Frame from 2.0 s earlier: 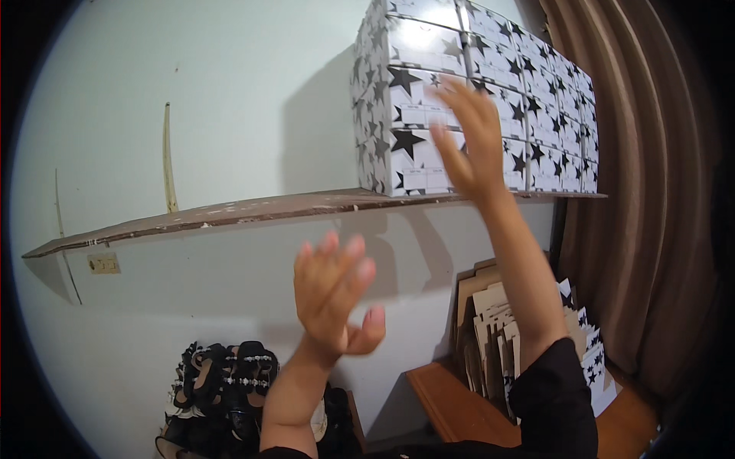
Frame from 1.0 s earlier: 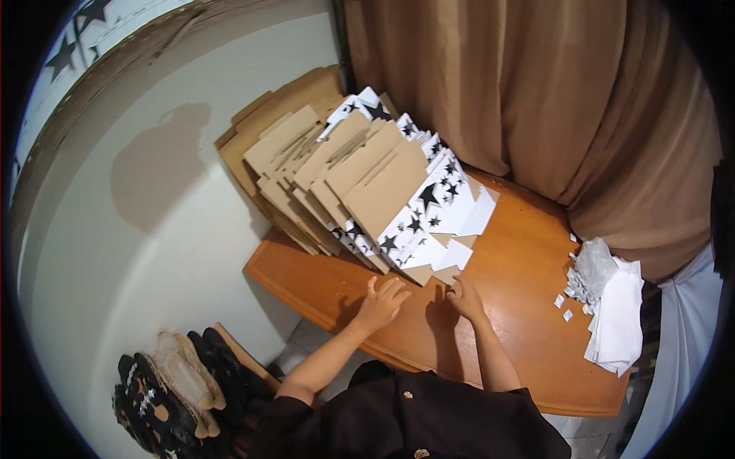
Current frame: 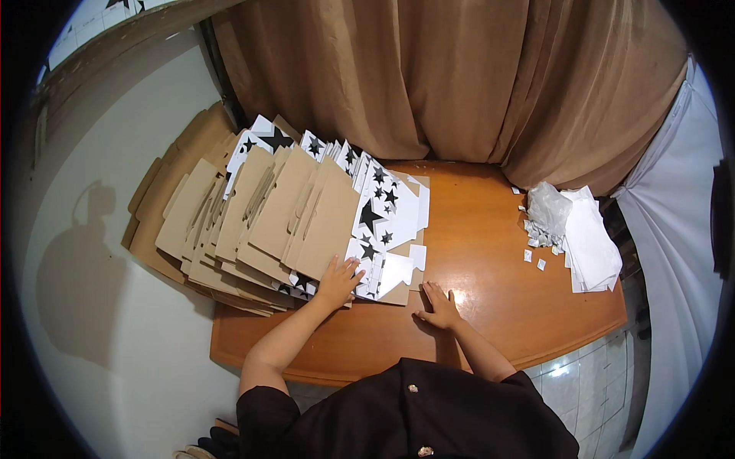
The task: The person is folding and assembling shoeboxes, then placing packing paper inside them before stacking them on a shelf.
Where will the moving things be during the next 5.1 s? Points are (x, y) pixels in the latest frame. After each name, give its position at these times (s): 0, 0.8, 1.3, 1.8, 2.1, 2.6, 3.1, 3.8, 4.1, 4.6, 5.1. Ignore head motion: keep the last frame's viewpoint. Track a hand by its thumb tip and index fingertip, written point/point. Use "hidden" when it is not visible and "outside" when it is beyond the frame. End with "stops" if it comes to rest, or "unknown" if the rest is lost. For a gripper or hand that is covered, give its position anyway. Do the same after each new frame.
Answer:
white star-patterned shoebox: (350, 229) (458, 193) (468, 261) (466, 280) (462, 324) (468, 330) (494, 310) (473, 312) (541, 303) (583, 299) (577, 297)
left hand: (352, 298)/(363, 274) (367, 216)/(361, 215) (320, 250)/(348, 233) (333, 258)/(353, 245) (358, 244)/(374, 249) (359, 258)/(370, 261) (417, 267)/(430, 274) (375, 284)/(374, 274) (429, 341)/(431, 320) (431, 320)/(414, 290) (428, 315)/(422, 291)
right hand: (417, 316)/(426, 283) (492, 272)/(506, 260) (558, 278)/(543, 257) (508, 267)/(493, 264) (513, 311)/(505, 304) (509, 308)/(510, 297) (511, 302)/(512, 299) (507, 310)/(505, 312) (526, 295)/(525, 291) (514, 319)/(522, 291) (535, 316)/(531, 296)

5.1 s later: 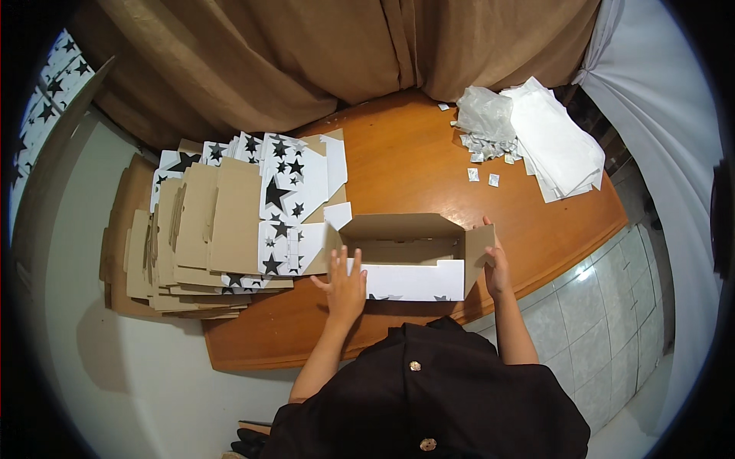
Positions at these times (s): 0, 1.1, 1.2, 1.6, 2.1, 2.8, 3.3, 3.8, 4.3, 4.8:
white star-patterned shoebox: (408, 258) (399, 255) (399, 255) (400, 257) (398, 266) (405, 249) (427, 239) (425, 242) stops
left hand: (365, 274)/(351, 252) (359, 288)/(354, 270) (360, 289)/(357, 272) (359, 281)/(353, 268) (367, 261)/(330, 233) (307, 229)/(337, 234) (384, 275)/(356, 241) (399, 264)/(406, 245) (424, 282)/(423, 256) (427, 284)/(427, 258)
right hand: (487, 247)/(481, 223) (441, 256)/(452, 231) (440, 256)/(452, 231) (454, 241)/(462, 222) (434, 255)/(449, 228) (488, 217)/(467, 230) (489, 258)/(497, 244) (466, 253)/(462, 232) (430, 276)/(442, 247) (431, 278)/(431, 251)

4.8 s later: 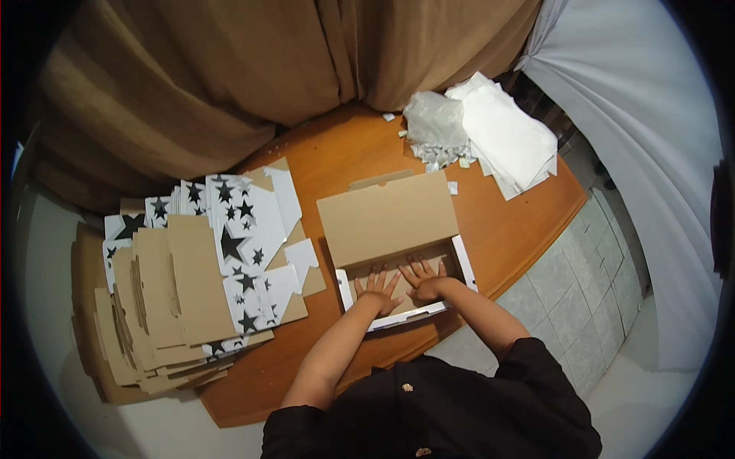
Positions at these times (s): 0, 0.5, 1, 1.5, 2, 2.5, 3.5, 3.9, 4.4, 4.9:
white star-patterned shoebox: (399, 264) (398, 253) (424, 234) (424, 234) (424, 234) (424, 234) (424, 234) (424, 234) (420, 231) (415, 235)
white packing paper sheet: (509, 132) (509, 132) (509, 132) (524, 136) (549, 204) (527, 238) (419, 238) (418, 243) (421, 261) (423, 257)
left hand: (404, 301)/(398, 275) (402, 292)/(399, 265) (460, 240)/(454, 228) (524, 237)/(519, 217) (538, 237)/(542, 231) (499, 260)/(489, 262) (391, 211)/(374, 194) (433, 264)/(448, 252) (428, 272)/(441, 261) (427, 279)/(428, 274)
right hand: (407, 295)/(401, 268) (483, 222)/(481, 216) (515, 193)/(517, 187) (522, 193)/(529, 191) (572, 246)/(583, 226) (542, 263)/(557, 229) (465, 245)/(471, 249) (465, 250)/(470, 251) (476, 248)/(475, 244) (476, 208)/(475, 202)

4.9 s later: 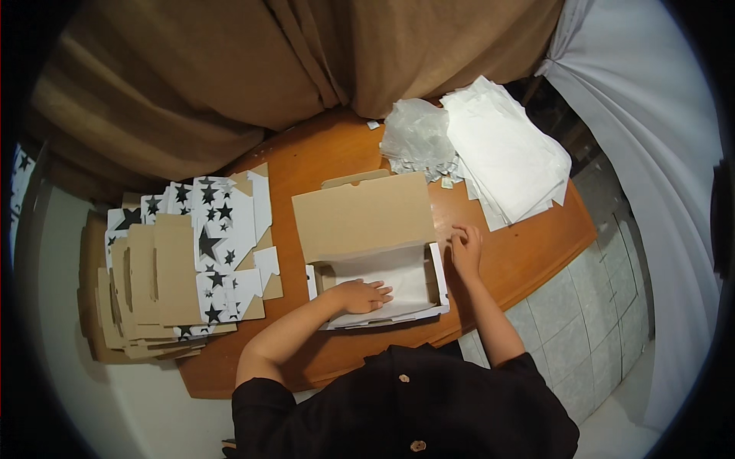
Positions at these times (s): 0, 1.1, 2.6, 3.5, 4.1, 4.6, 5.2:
white packing paper sheet: (377, 283) (380, 278) (378, 288) (375, 286) (366, 286) (361, 295) (361, 295)
small white silica gel packet: hidden (456, 215) hidden hidden hidden (363, 284) hidden
left hand: (383, 304)/(390, 298) (360, 278)/(355, 274) (366, 280)/(368, 267) (350, 287)/(357, 283) (350, 299)/(352, 293) (338, 298)/(329, 267) (352, 326)/(330, 288)
right hand: (452, 236)/(454, 228) (448, 219)/(459, 212) (409, 284)/(410, 282) (410, 289)/(413, 285) (390, 280)/(384, 273) (405, 261)/(398, 245) (414, 251)/(427, 212)

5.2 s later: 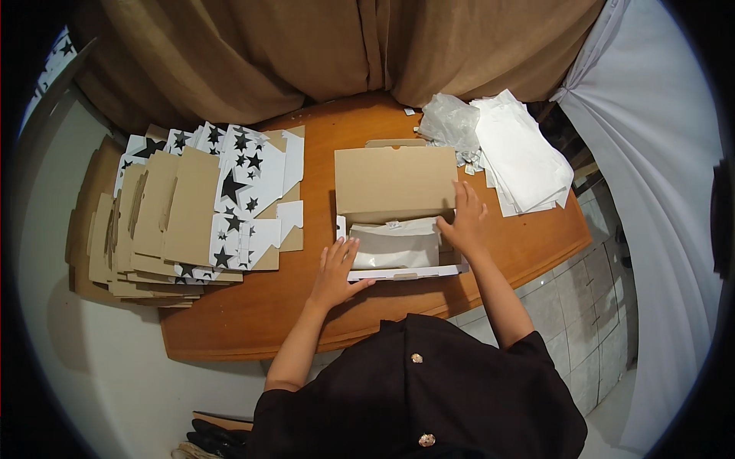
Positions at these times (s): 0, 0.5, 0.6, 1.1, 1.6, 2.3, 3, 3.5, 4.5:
white star-patterned shoebox: (399, 224) (397, 225) (397, 225) (403, 244) (398, 242) (398, 241) (398, 242) (398, 243) (378, 248)
left hand: (373, 284)/(358, 242) (388, 285)/(379, 252) (388, 283)/(377, 258) (387, 284)/(373, 264) (387, 287)/(388, 280) (370, 280)/(368, 266) unknown
right hand: (441, 218)/(459, 183) (429, 249)/(429, 195) (427, 231)/(444, 182) (459, 218)/(467, 197) (429, 268)/(459, 236) (433, 274)/(442, 254) (410, 288)/(409, 277) (410, 290)/(406, 277) (458, 242)/(459, 227)

